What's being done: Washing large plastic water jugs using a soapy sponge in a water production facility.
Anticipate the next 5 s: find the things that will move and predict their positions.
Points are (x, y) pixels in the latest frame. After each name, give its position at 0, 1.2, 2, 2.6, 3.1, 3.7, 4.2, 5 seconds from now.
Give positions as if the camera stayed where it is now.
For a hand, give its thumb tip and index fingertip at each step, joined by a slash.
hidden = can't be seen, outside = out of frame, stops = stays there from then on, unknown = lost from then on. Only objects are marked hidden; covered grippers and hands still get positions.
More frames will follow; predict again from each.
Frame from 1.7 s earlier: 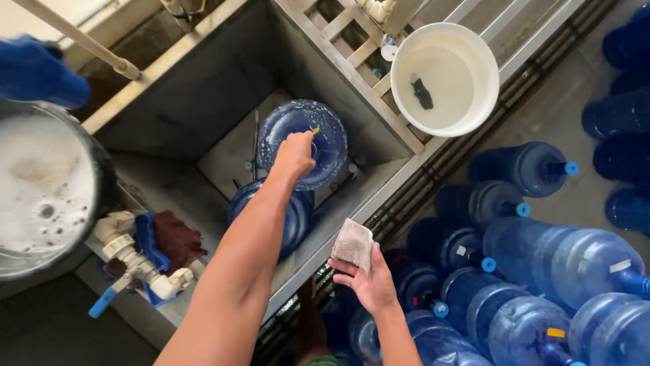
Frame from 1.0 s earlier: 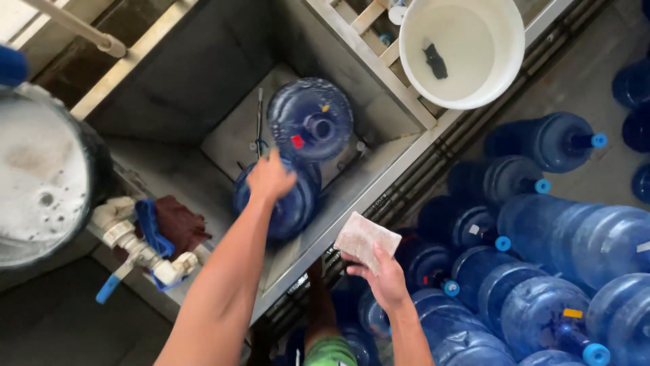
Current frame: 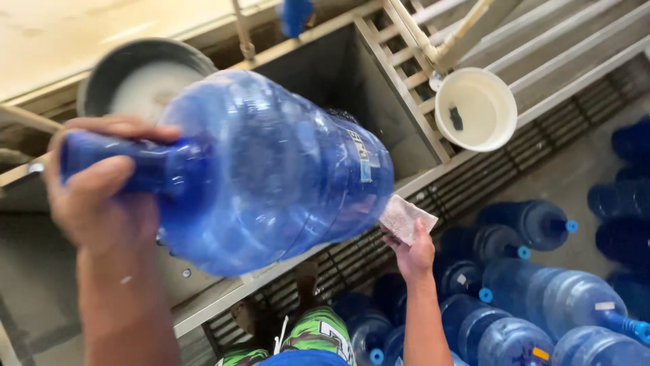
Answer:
uncapped blue water jug with lettered label: (269, 173) outside outside outside outside outside outside outside
flat pinkish-white sponge: (407, 219) (179, 110) (70, 230) hidden hidden hidden hidden hidden
left hand: (126, 173)/(133, 136) outside outside outside outside outside outside outside
right hand: (417, 221)/(403, 212) (192, 133)/(189, 119) (60, 224)/(79, 219) (16, 308)/(34, 290) outside outside outside outside

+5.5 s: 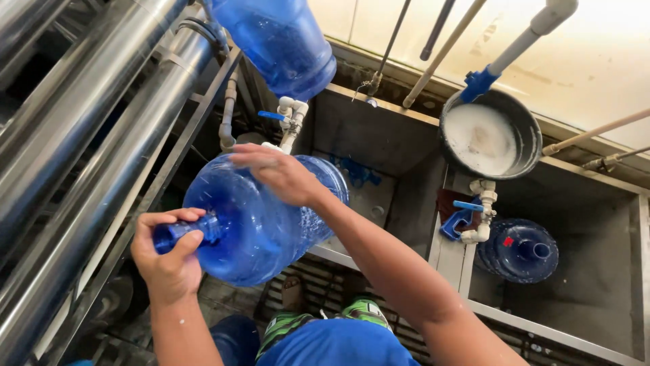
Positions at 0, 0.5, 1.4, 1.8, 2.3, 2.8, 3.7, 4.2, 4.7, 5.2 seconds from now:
uncapped blue water jug with lettered label: (262, 213) (255, 208) (253, 216) (269, 207) (279, 201) (284, 199) (272, 209) (260, 206) (267, 202) (249, 203)
left hand: (205, 232)/(171, 222) (155, 202)/(137, 207) (138, 228)/(108, 220) (168, 209)/(152, 212) (265, 211)/(260, 201) (262, 201)/(253, 196) (181, 208)/(163, 216) (169, 209)/(147, 204) (203, 189)/(177, 184) (157, 213)/(134, 200)
right hand: (257, 170)/(233, 161) (272, 194)/(280, 167) (293, 204)/(286, 176) (306, 203)/(308, 176) (290, 154)/(285, 145) (278, 181)/(268, 157) (230, 213)/(236, 178) (310, 170)/(312, 161) (243, 201)/(249, 165) (332, 172)/(330, 167)

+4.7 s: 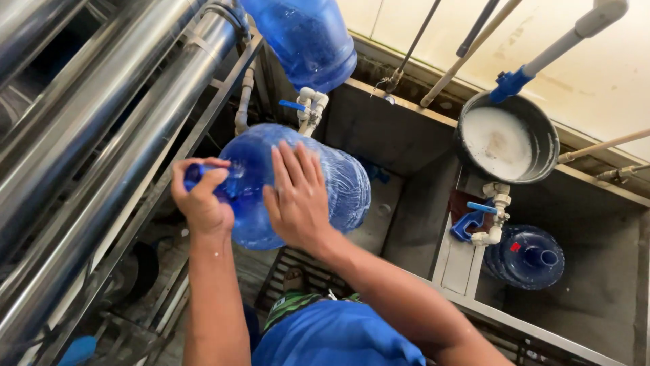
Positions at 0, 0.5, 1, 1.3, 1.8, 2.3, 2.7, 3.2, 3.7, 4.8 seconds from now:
uncapped blue water jug with lettered label: (289, 189) (270, 188) (259, 199) (202, 254) (182, 269) (173, 251) (179, 254) (147, 249) stops
flat pinkish-white sponge: hidden hidden hidden (311, 207) (276, 240) (263, 245) (282, 263) (274, 266) (264, 314) (240, 306)
left hand: (228, 172)/(204, 165) (182, 193)/(161, 178) (196, 229)/(166, 199) (141, 283)/(100, 276) (164, 270)/(145, 280) (168, 254)/(158, 257) (168, 252)/(157, 256) (189, 284)/(184, 282) outside outside
right hand: (268, 186)/(276, 151) (350, 165)/(347, 160) (364, 173)/(351, 181) (312, 204)/(308, 208) (276, 230)/(280, 238) (261, 234)/(258, 243) (277, 250)/(277, 258) (269, 255)/(266, 265) (251, 303)/(252, 313) (229, 293)/(229, 296)

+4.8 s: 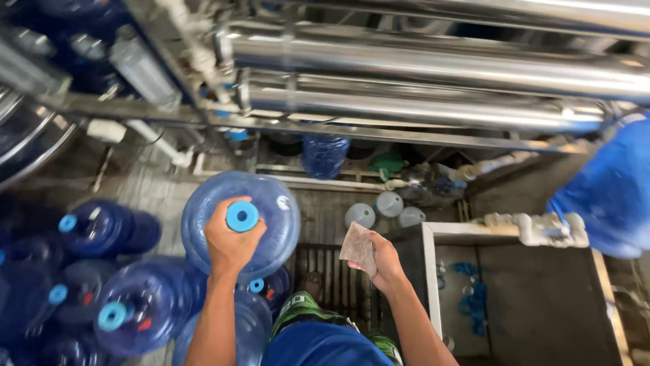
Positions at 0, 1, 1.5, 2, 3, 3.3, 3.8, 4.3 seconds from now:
blue water jug with light blue cap and round white sticker: (242, 226) (458, 309) (456, 310) (458, 287) (438, 237) (429, 232) (439, 233) (429, 231)
flat pinkish-white sponge: (359, 248) outside outside outside hidden hidden hidden (556, 251)
left hand: (258, 223)/(248, 204) (621, 342)/(620, 309) outside/(638, 340) (615, 300)/(610, 276) (535, 217)/(538, 199) (509, 191)/(507, 172) (540, 206)/(544, 188) (509, 171)/(499, 162)
right hand: (368, 234)/(360, 235) outside outside outside (586, 268)/(590, 252) (550, 304)/(546, 301) (600, 275)/(581, 251) (560, 254)/(569, 247)

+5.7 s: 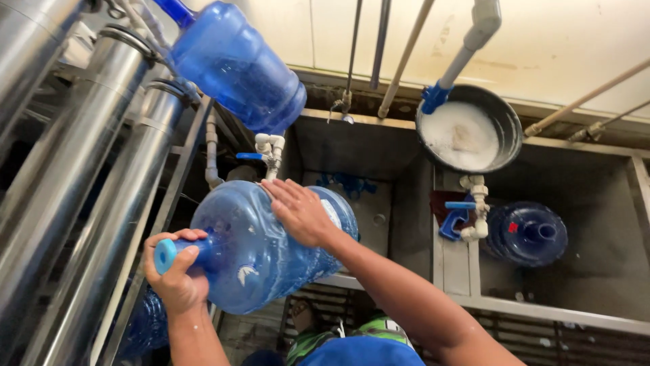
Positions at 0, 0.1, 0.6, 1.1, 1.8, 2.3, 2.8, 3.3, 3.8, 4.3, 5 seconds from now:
blue water jug with light blue cap and round white sticker: (272, 242) (269, 244) (272, 244) (261, 246) (259, 251) (268, 248) (260, 250) (253, 252) (257, 231) (253, 250) (255, 257)
flat pinkish-white sponge: hidden hidden hidden hidden hidden (249, 213) hidden hidden hidden (270, 190) hidden
left hand: (194, 250)/(176, 241) (187, 251)/(170, 242) (182, 251)/(167, 250) (169, 250)/(139, 249) (169, 258)/(143, 259) (205, 251)/(177, 257) (186, 255)/(150, 250) (222, 251)/(204, 247) (230, 225)/(223, 223) (237, 252)/(224, 247) (253, 259)/(241, 255)
right hand: (278, 200)/(265, 183) (303, 197)/(292, 185) (267, 227)/(268, 197) (329, 218)/(338, 201) (326, 211)/(332, 196) (225, 263)/(210, 234) (312, 216)/(312, 200) (250, 206)/(246, 187) (270, 273)/(251, 254) (264, 180)/(254, 176) (263, 196)/(258, 170)

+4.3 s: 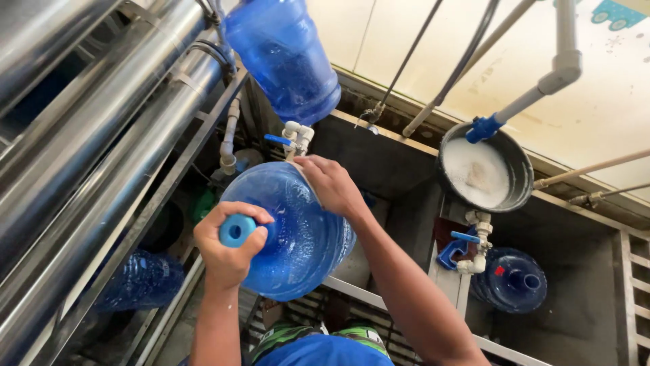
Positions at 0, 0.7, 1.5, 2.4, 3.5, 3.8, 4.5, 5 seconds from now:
blue water jug with light blue cap and round white sticker: (286, 228) (289, 235) (281, 238) (258, 233) (284, 217) (301, 225) (303, 235) (307, 199)
left hand: (270, 226)/(259, 218) (287, 236)/(277, 229) (240, 241)/(225, 232) (146, 223)/(140, 210) (240, 188)/(235, 176) (284, 203)/(277, 197) (286, 181)/(285, 167) (302, 166)/(294, 151)
right hand: (301, 164)/(290, 158) (296, 179)/(295, 153) (312, 178)/(296, 171) (310, 202)/(312, 183) (297, 248)/(310, 205) (318, 205)/(322, 172) (299, 261)/(284, 234) (290, 265)/(284, 240)

